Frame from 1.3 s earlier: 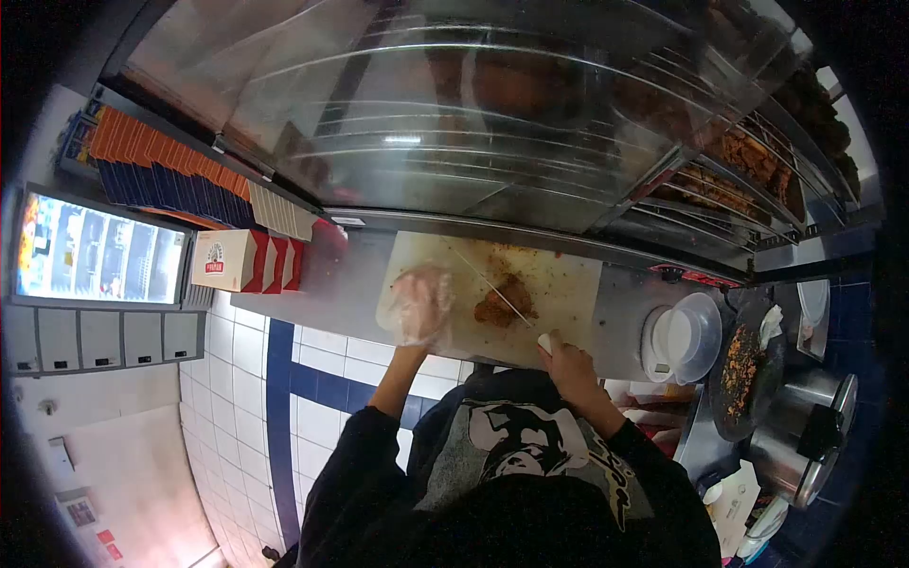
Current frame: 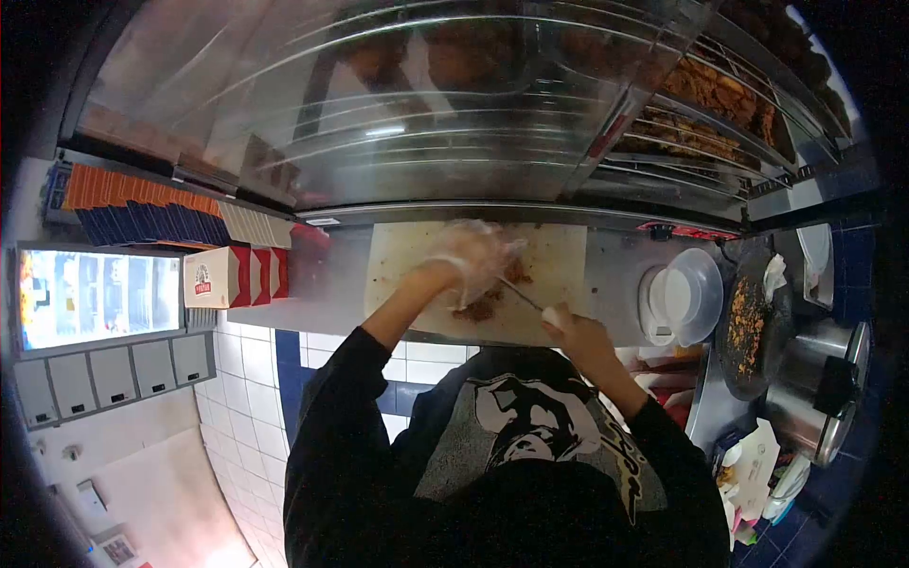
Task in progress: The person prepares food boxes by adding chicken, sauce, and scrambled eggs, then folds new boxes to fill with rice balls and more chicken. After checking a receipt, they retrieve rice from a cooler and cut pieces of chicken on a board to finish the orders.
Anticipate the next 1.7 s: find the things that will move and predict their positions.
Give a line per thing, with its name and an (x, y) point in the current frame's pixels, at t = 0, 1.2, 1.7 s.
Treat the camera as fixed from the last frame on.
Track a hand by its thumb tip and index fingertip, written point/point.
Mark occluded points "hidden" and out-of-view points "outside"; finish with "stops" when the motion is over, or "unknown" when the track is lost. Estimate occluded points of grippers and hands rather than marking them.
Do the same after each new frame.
long knife with white handle: (525, 297) (505, 265) (492, 327)
left hand: (496, 252)/(509, 234) (459, 245)/(465, 226) (415, 303)/(390, 271)
right hand: (544, 321)/(559, 308) (526, 277)/(537, 265) (559, 365)/(568, 342)

